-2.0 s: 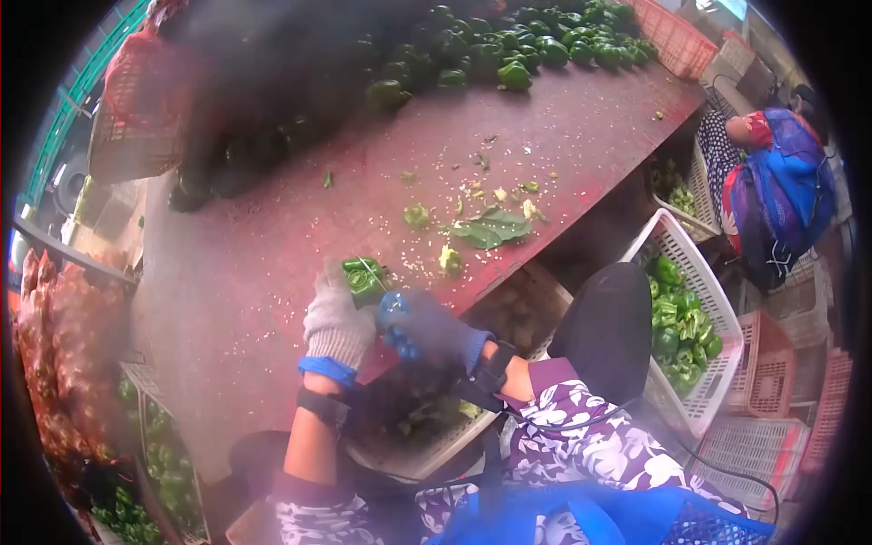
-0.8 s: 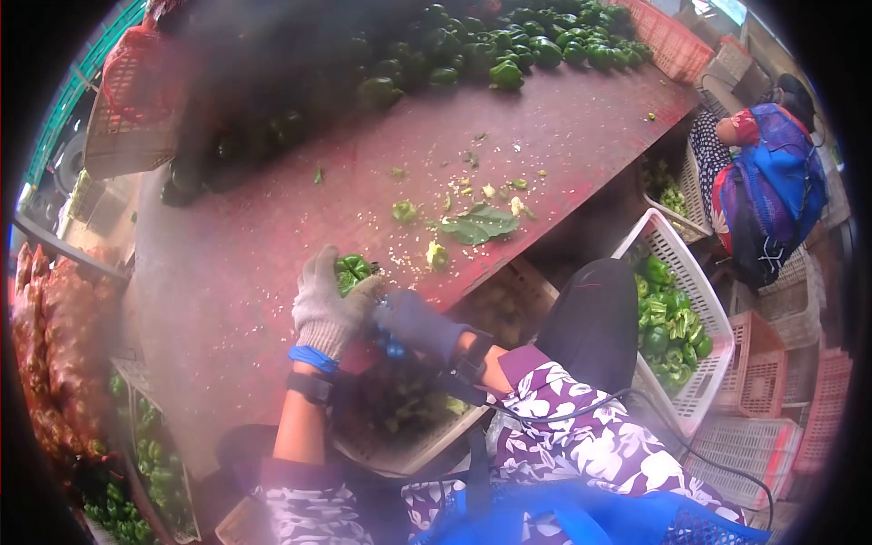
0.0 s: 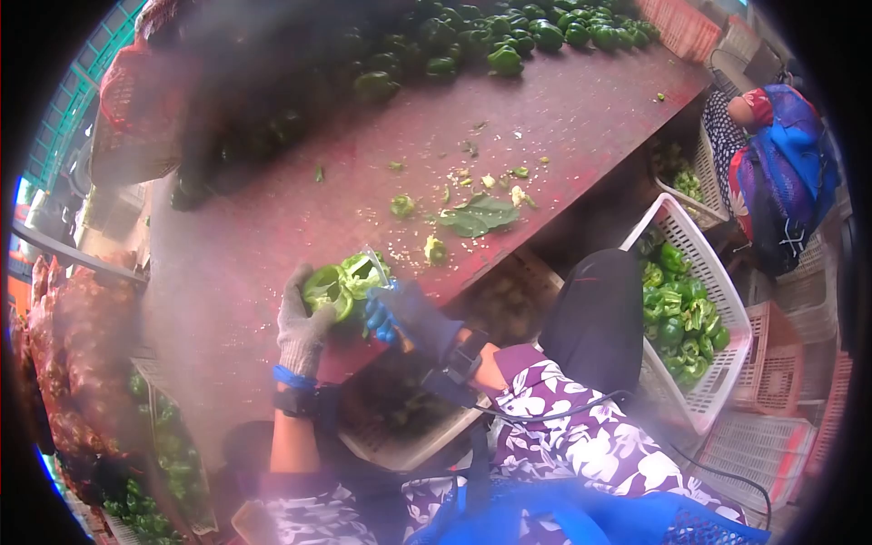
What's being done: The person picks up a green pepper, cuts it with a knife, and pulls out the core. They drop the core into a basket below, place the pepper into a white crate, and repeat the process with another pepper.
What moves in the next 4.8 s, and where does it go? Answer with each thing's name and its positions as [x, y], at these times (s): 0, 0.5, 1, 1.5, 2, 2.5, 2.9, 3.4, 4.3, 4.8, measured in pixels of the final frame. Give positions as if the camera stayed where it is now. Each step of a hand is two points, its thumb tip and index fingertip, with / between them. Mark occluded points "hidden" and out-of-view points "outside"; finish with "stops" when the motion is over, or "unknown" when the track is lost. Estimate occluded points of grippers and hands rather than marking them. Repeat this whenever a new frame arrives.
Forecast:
curved knife with wooden handle: [384, 278] [388, 277] [488, 285] [646, 298] [446, 295] [463, 296] [473, 293] [460, 331] [477, 292] [473, 310]
green bell pepper: [345, 287] [337, 296] [368, 298] [339, 310] [414, 312] [422, 318] [424, 324] [426, 318] [429, 324] [435, 323]
left hand: [329, 303]/[306, 268] [324, 312]/[297, 282] [343, 301]/[328, 278] [329, 306]/[330, 294] [422, 324]/[394, 291] [422, 333]/[398, 294] [428, 344]/[406, 300] [400, 332]/[395, 276] [436, 351]/[429, 336] [426, 334]/[417, 319]
right hand: [369, 290]/[369, 308] [360, 280]/[363, 289] [400, 308]/[402, 297] [695, 262]/[678, 216] [419, 334]/[420, 302] [428, 332]/[424, 315] [437, 331]/[429, 318] [422, 340]/[430, 308] [442, 326]/[436, 317] [441, 337]/[444, 309]

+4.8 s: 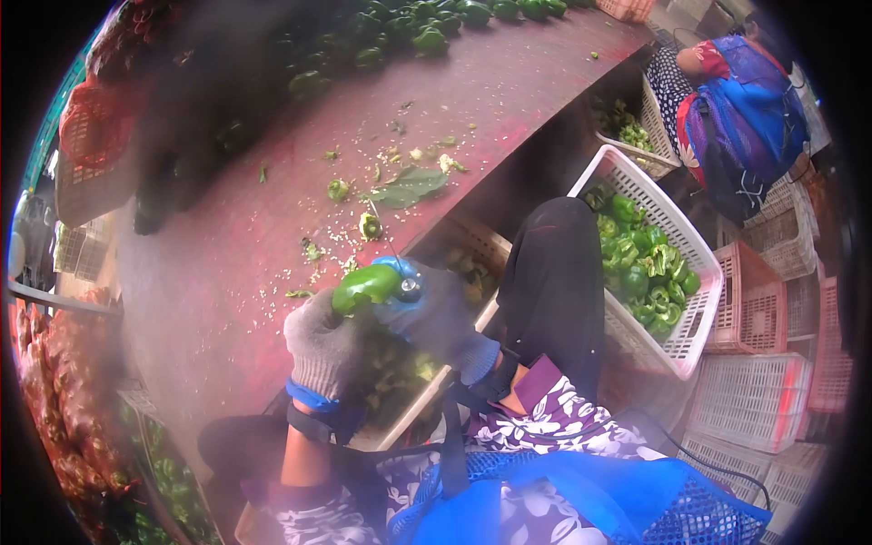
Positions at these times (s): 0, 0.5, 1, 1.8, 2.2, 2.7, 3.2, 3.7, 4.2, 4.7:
curved knife with wooden handle: [399, 270] [389, 268] [391, 269] [415, 277] [414, 279] [446, 235] [591, 234] [533, 165] [521, 169] [445, 208]
green bell pepper: [367, 289] [361, 284] [369, 287] [375, 281] [372, 287] [399, 264] [729, 194] hidden hidden hidden
green bell pepper: hidden hidden hidden hidden hidden hidden hidden [316, 81] [309, 105] [307, 252]
left hand: [360, 302]/[351, 289] [357, 294]/[365, 281] [364, 296]/[361, 278] [379, 305]/[373, 288] [384, 313]/[374, 292] [347, 298]/[339, 292] [369, 255]/[353, 233] [315, 83]/[308, 61] [316, 115]/[300, 91] [332, 267]/[289, 237]
right hand: [371, 299]/[372, 273] [371, 300]/[381, 271] [375, 299]/[392, 256] [385, 294]/[387, 277] [381, 296]/[382, 280] [411, 266]/[404, 254] [631, 181]/[600, 139] [525, 175]/[489, 174] [514, 175]/[481, 179] [376, 286]/[375, 294]

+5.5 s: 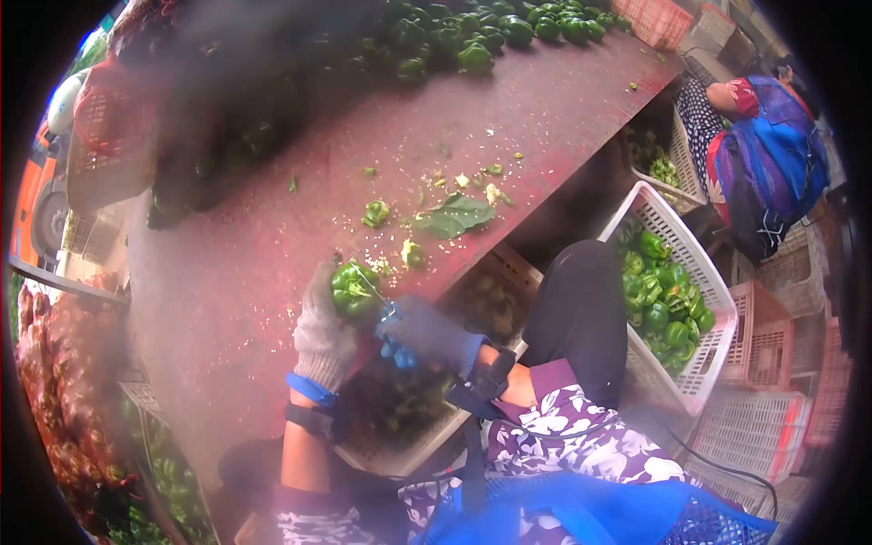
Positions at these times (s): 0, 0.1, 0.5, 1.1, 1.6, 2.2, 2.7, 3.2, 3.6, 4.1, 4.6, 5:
curved knife with wooden handle: [383, 301] [383, 302] [381, 302] [377, 303] [382, 301] [383, 320] [396, 307] [397, 313] [417, 299] [612, 272] [543, 265] [524, 254]
green bell pepper: [354, 289] [355, 289] [361, 292] [342, 299] [312, 313] [352, 329] [368, 350] [373, 348] [384, 351] [704, 245] hidden hidden
green pepper half: hidden hidden hidden [368, 277] [386, 276] [386, 276] [386, 276] [386, 276] [386, 276] [386, 276] [576, 169] hidden
left hand: [371, 300]/[336, 267] [375, 302]/[342, 264] [380, 311]/[344, 260] [334, 311]/[311, 278] [314, 320]/[291, 306] [340, 342]/[315, 302] [357, 355]/[334, 321] [367, 352]/[342, 314] [347, 358]/[335, 322] [372, 321]/[370, 281] [566, 207]/[565, 166] [333, 133]/[322, 101]
right hand: [378, 330]/[382, 341] [377, 330]/[380, 341] [372, 338]/[372, 341] [370, 323]/[361, 337] [358, 315]/[358, 308] [355, 342]/[356, 333] [378, 338]/[357, 320] [379, 350]/[365, 324] [400, 337]/[368, 318] [580, 254]/[550, 241] [540, 258]/[507, 252] [520, 257]/[483, 258]

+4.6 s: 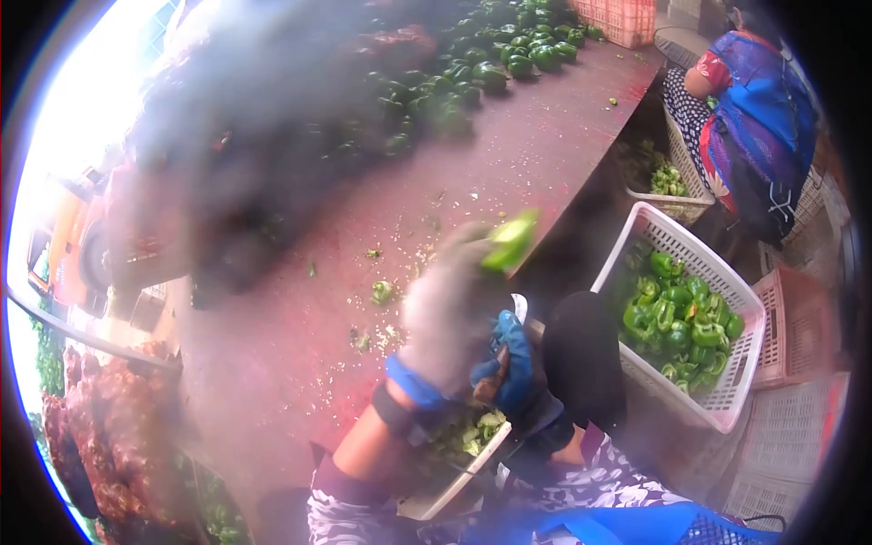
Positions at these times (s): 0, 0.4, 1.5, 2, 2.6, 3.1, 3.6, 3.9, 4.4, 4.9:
curved knife with wooden handle: [515, 327] [501, 318] [471, 322] [446, 364] [377, 364] [380, 374] [379, 375] [380, 373] [384, 380] [386, 373]
green bell pepper: hidden hidden [288, 218] [341, 327] [356, 361] [358, 364] stops
left hand: [504, 281]/[497, 243] [334, 225]/[319, 198] [302, 232]/[282, 213] [356, 339]/[317, 310] [368, 384]/[329, 345] [367, 388]/[329, 348] [368, 386]/[328, 349] [367, 387]/[327, 351] [354, 372]/[330, 351] [351, 361]/[334, 349]
right hand: [509, 321]/[481, 320] [496, 322]/[466, 326] [460, 323]/[438, 331] [425, 375]/[414, 383] [373, 386]/[379, 395] [374, 394]/[383, 402] [378, 393]/[388, 400] [380, 390]/[390, 391] [384, 396]/[397, 396] [386, 387]/[397, 385]

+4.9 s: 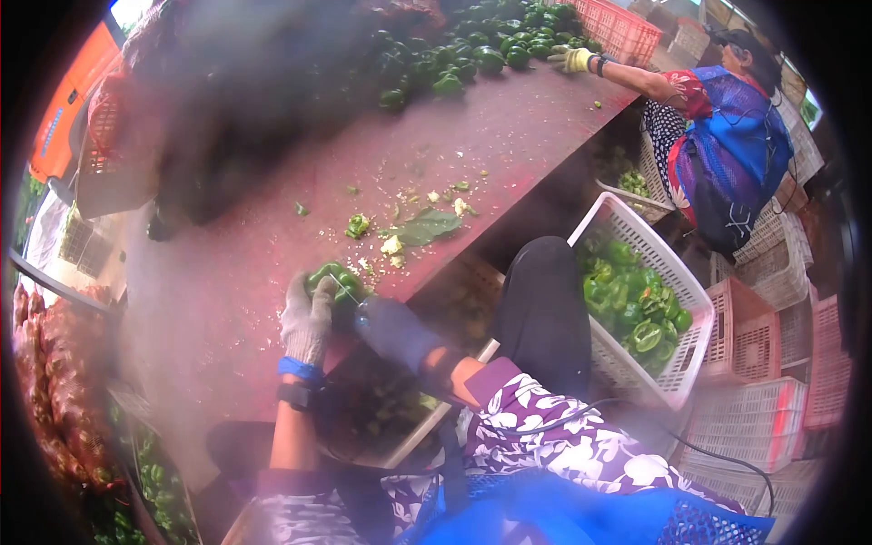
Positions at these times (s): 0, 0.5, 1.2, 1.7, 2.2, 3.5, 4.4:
curved knife with wooden handle: [357, 302] [358, 303] [362, 310] [374, 319] [376, 299] [353, 271] hidden
right hand: [356, 316]/[366, 317] [356, 319]/[366, 326] [355, 328]/[362, 343] [384, 324]/[388, 320] [383, 308]/[389, 303] [351, 296]/[361, 260] [364, 297]/[364, 277]

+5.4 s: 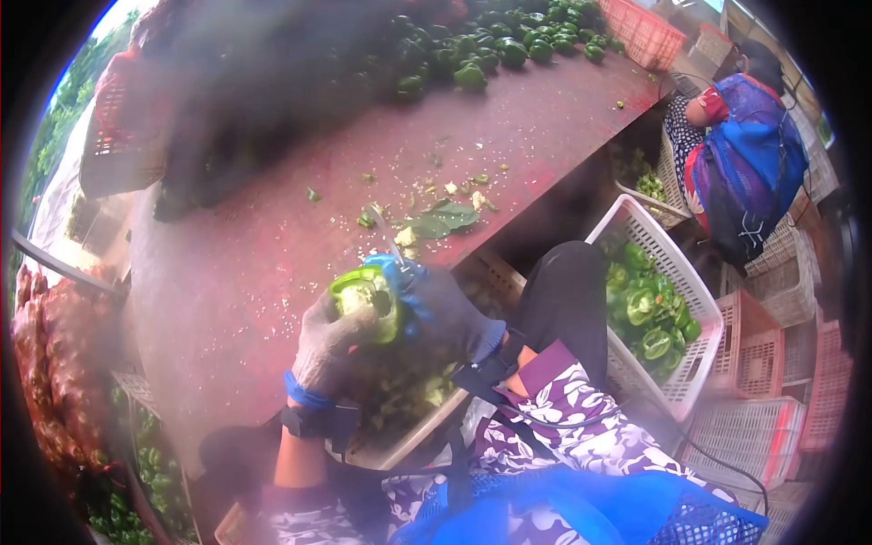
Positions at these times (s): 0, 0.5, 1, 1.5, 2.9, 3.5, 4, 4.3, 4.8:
curved knife with wooden handle: [398, 255] [375, 273] [410, 263] [431, 252] [478, 215] [444, 243] [385, 295] [369, 290] [376, 285]
green bell pepper: [365, 302] [369, 294] [373, 305] [387, 288] hidden hidden hidden hidden hidden
green bell pepper: hidden hidden hidden hidden hidden [298, 221] [346, 282] stops
left hand: [371, 307]/[370, 280] [377, 301]/[343, 261] [378, 295]/[345, 266] [324, 274]/[327, 258] [254, 152]/[243, 144] [308, 240]/[279, 200] [353, 313]/[347, 288] [347, 314]/[331, 280] [343, 303]/[323, 267]
right hand: [383, 277]/[376, 281] [372, 311]/[382, 284] [386, 294]/[374, 281] [400, 275]/[395, 257] [479, 226]/[452, 230] [424, 250]/[403, 265] [383, 311]/[380, 320] [368, 318]/[366, 326] [364, 298]/[363, 297]

